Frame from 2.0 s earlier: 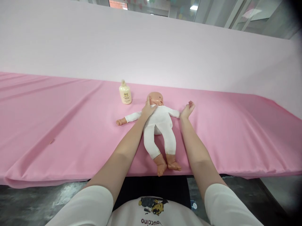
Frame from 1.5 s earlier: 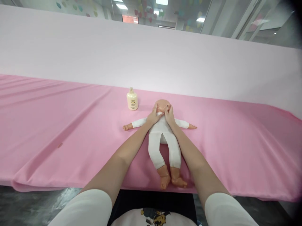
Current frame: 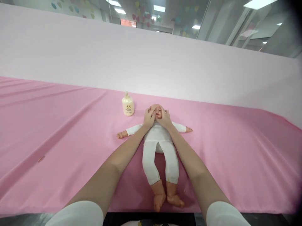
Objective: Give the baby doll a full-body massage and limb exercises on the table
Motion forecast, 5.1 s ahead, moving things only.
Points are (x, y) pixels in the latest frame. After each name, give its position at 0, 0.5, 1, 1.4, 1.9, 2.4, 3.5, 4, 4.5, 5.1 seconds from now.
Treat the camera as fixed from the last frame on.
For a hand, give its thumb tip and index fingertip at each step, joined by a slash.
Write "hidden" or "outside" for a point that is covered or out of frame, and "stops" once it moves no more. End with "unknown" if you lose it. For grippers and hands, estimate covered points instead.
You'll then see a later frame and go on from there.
right hand: (155, 118)/(160, 107) (159, 113)/(158, 108) stops

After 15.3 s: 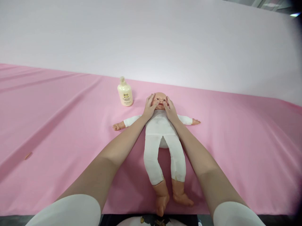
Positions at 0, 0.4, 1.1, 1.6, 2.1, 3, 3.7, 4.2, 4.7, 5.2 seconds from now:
left hand: (158, 101)/(156, 94) (156, 99)/(156, 94) (159, 101)/(152, 95) (156, 101)/(152, 95) (152, 98)/(153, 96) (158, 101)/(152, 95) (153, 97)/(153, 95) (162, 105)/(152, 95) (151, 97)/(153, 95) (157, 100)/(153, 95)

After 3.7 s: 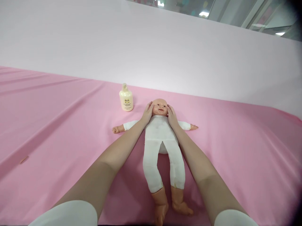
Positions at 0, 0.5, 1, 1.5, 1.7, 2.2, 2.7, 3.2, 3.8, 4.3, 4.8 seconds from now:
left hand: (153, 103)/(153, 101) (161, 110)/(152, 101) (152, 103)/(153, 101) (157, 106)/(153, 101) (152, 103)/(154, 101) (153, 104)/(154, 102) (160, 109)/(153, 101) (158, 107)/(153, 101) (160, 109)/(153, 101) (160, 110)/(153, 100) (152, 104)/(153, 101)
right hand: (168, 107)/(166, 104) (162, 110)/(166, 104) (168, 107)/(166, 104) (167, 107)/(166, 104) (168, 107)/(166, 104) (168, 107)/(166, 104) (162, 111)/(166, 104) (168, 108)/(167, 104) (163, 110)/(166, 104) (164, 111)/(166, 104) (167, 110)/(166, 104)

